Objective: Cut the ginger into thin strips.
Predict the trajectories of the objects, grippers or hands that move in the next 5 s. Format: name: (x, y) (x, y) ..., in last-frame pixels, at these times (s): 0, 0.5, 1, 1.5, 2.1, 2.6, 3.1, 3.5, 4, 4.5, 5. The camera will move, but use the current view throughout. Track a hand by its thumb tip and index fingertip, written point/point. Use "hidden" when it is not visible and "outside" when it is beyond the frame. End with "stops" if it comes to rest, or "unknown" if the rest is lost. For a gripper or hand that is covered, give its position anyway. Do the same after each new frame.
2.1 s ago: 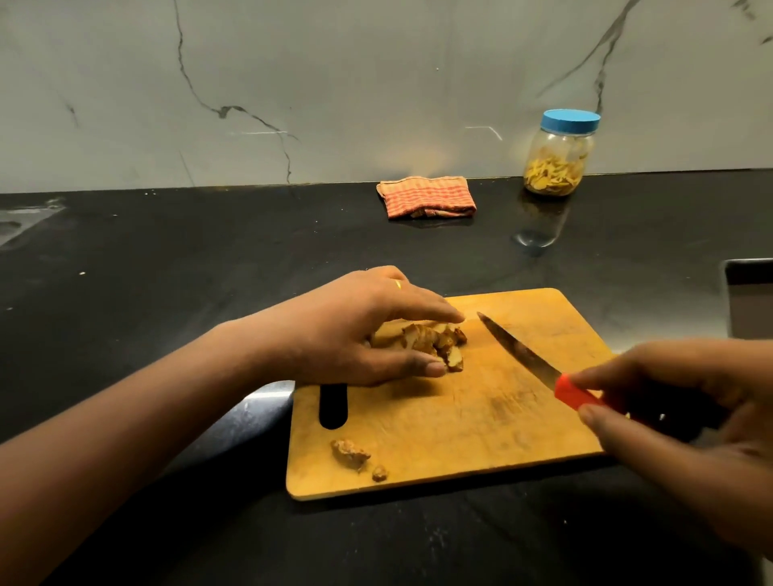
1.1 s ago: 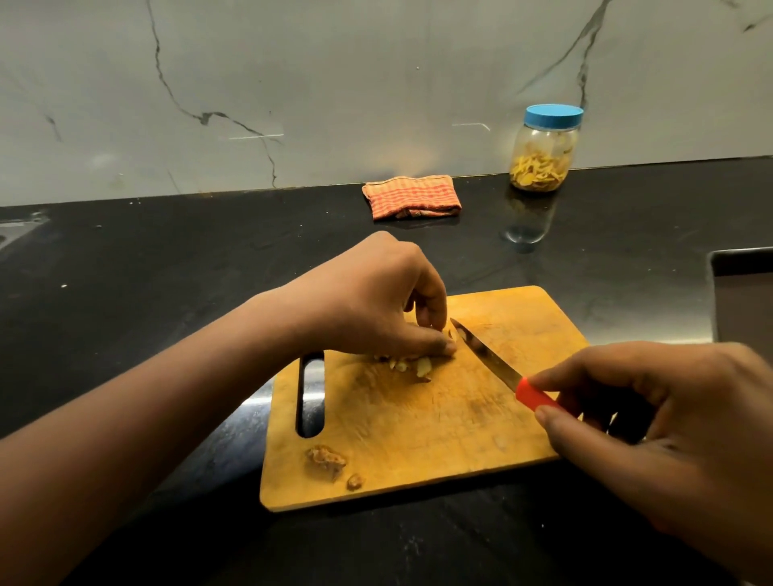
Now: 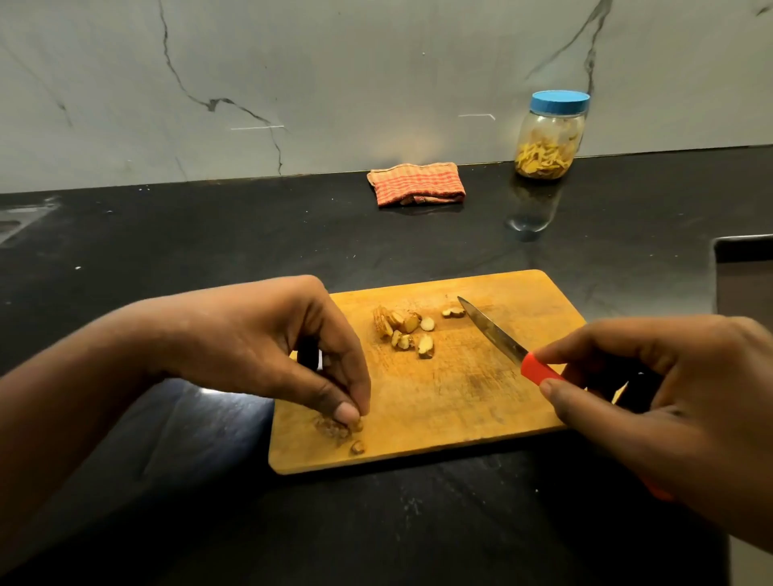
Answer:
red-handled knife: (531, 365) (534, 367) (521, 353) (512, 347) (502, 340) (506, 343) (501, 352) (484, 341) (513, 336) (504, 347) (499, 357)
left hand: (354, 412)/(373, 409) (383, 351)/(401, 343) (461, 309)/(473, 303) (452, 313)/(466, 303) (474, 306)/(473, 303) (463, 313)/(466, 298) (465, 312)/(469, 303) stops
right hand: (543, 412)/(533, 389) (541, 409)/(532, 387) (525, 391)/(513, 370) (513, 384)/(504, 366) (499, 371)/(490, 352) (492, 372)/(496, 358) (502, 391)/(491, 371) (480, 370)/(473, 367) (518, 371)/(515, 365) (509, 381)/(499, 367) (501, 393)/(494, 380)

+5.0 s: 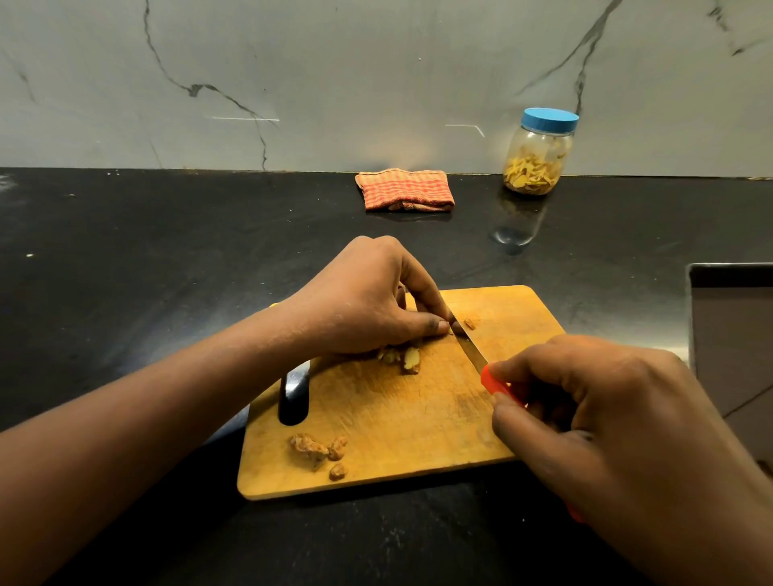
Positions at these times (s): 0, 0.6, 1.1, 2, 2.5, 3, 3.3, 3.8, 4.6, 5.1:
red-handled knife: (490, 378) (473, 367) (508, 378) (517, 391) (508, 381) (496, 382) (494, 393) (498, 391) (524, 393) (532, 401)
left hand: (453, 324)/(457, 319) (451, 324)/(457, 318) (443, 320)/(446, 315) (453, 315)/(465, 302) (452, 318)/(457, 309) (443, 323)/(447, 312) (442, 319)/(446, 312) (438, 313)/(445, 311) (454, 308)/(471, 303) (457, 323)/(467, 318)
right hand: (492, 417)/(484, 401) (463, 380)/(467, 396) (517, 418)/(508, 405) (530, 435)/(513, 413) (516, 415)/(503, 402) (501, 421)/(486, 404) (496, 441)/(482, 421) (502, 435)/(487, 415) (522, 433)/(513, 414) (541, 448)/(523, 423)

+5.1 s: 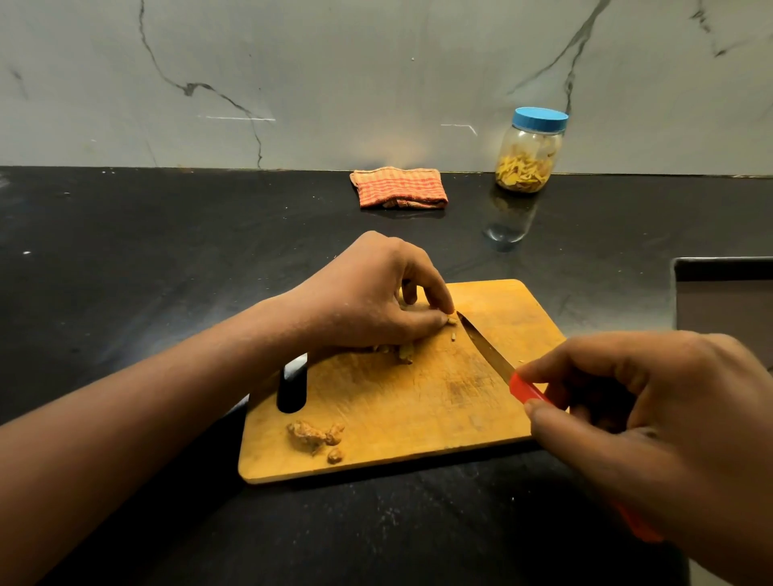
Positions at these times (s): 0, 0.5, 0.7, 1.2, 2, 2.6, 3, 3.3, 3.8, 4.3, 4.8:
red-handled knife: (519, 384) (516, 384) (518, 385) (486, 380) (523, 385) (547, 372) (539, 354) (545, 355) (534, 363) (528, 374) (546, 385)
narrow ginger slice: (451, 319) (443, 323) (448, 323) (426, 304) hidden hidden (435, 309) (445, 314) (444, 302) (346, 430) (348, 426)
left hand: (449, 315)/(459, 310) (451, 318)/(458, 311) (450, 321)/(460, 314) (422, 294)/(433, 292) (448, 315)/(465, 310) (452, 322)/(467, 320) (441, 285)/(452, 283) (445, 305)/(456, 300) (434, 296)/(452, 295) (334, 420)/(363, 424) (406, 356)/(427, 325)
right hand: (527, 427)/(511, 405) (519, 420)/(509, 404) (529, 430)/(511, 405) (487, 416)/(478, 398) (541, 430)/(511, 399) (555, 414)/(540, 382) (551, 391)/(526, 365) (558, 389)/(533, 361) (545, 400)/(525, 369) (539, 413)/(522, 372) (559, 427)/(538, 393)

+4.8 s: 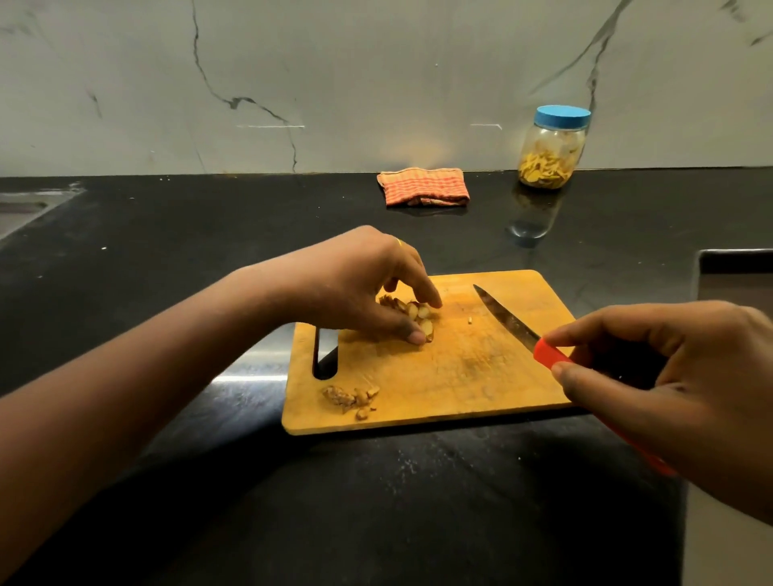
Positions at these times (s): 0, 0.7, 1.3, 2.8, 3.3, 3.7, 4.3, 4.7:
red-handled knife: (545, 352) (541, 342) (515, 331) (505, 331) (495, 332) stops
oblong ginger slice: (426, 329) (467, 291) stops
left hand: (424, 334)/(445, 309) (470, 292)/(478, 279) (468, 296)/(471, 287) (466, 294)/(472, 288) (465, 295)/(469, 288) (466, 293)/(469, 289) (455, 295)/(465, 288) (456, 297)/(466, 290)
right hand: (556, 387)/(537, 359) (547, 371)/(529, 349) (515, 362)/(501, 345) (502, 361)/(496, 356) (491, 353)/(476, 340) (477, 338)/(472, 331) (498, 371)/(491, 358) (490, 366)/(479, 347)

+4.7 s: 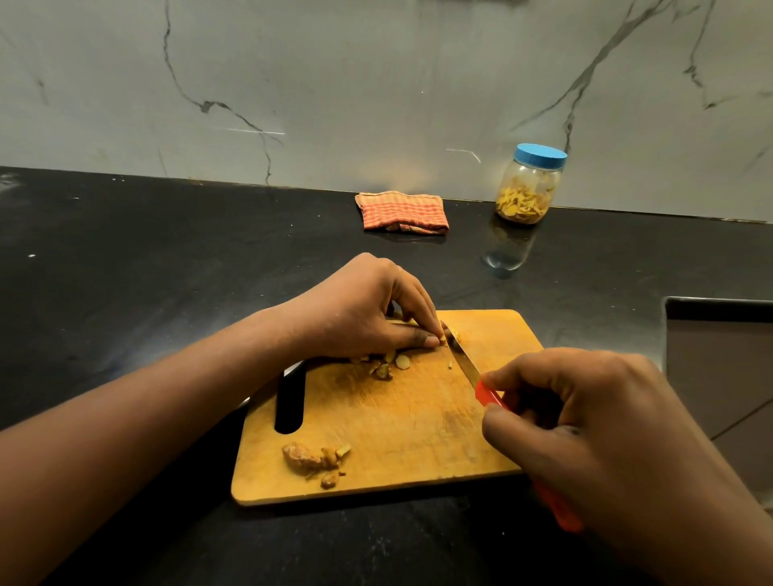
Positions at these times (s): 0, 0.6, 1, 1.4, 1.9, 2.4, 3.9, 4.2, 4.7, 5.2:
red-handled knife: (484, 391) (479, 393) (466, 376) (495, 420) (468, 408) (476, 395) (466, 410) (463, 416) (460, 401) (473, 411)
round ginger slice: (402, 361) (402, 361) (402, 361) (402, 361) (402, 361) (402, 361) (421, 342) stops
left hand: (437, 339)/(448, 331) (432, 344)/(448, 343) (430, 342)/(448, 338) (430, 334)/(447, 334) (414, 317)/(421, 315) (388, 367)/(404, 351) (414, 333)/(430, 312) (418, 337)/(432, 311) stops
right hand: (478, 432)/(464, 404) (475, 424)/(456, 392) (441, 374)/(437, 353) (487, 454)/(487, 449) (464, 450)/(450, 422) (471, 429)/(465, 409) (465, 447)/(450, 422) (458, 449)/(446, 424) (458, 426)/(453, 419) (474, 457)/(469, 438)

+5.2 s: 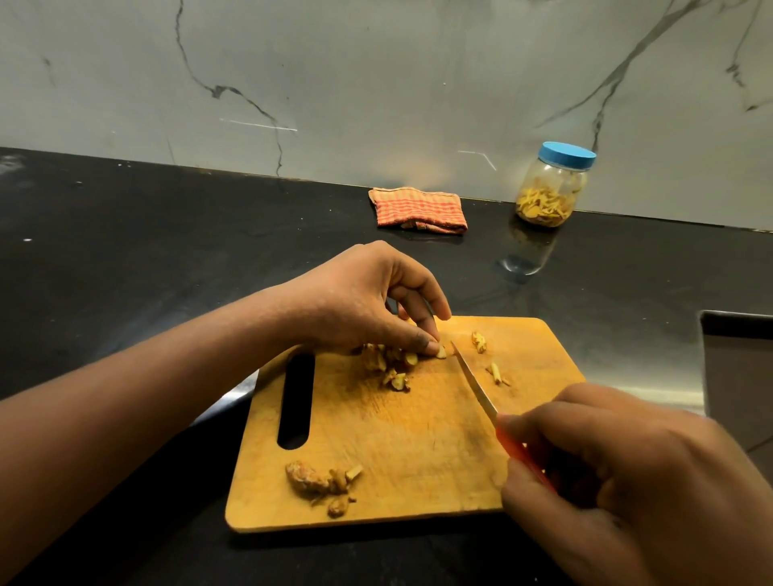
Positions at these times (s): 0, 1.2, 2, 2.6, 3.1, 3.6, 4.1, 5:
red-handled knife: (504, 434) (485, 418) (481, 427) (476, 416) (480, 425) (474, 420) (474, 419) (507, 432)
round ginger slice: (441, 353) (439, 353) (438, 352) (437, 352) (435, 350) (434, 348) (433, 349) (426, 343)
left hand: (438, 347)/(451, 319) (437, 345)/(447, 320) (434, 345)/(443, 318) (431, 342)/(435, 314) (429, 337)/(433, 315) stops
right hand: (505, 488)/(498, 465) (483, 451)/(466, 437) (477, 473)/(461, 454) (451, 432)/(463, 424) (475, 466)/(468, 447) (450, 438)/(439, 398) (450, 429)/(438, 387) (506, 479)/(494, 460)

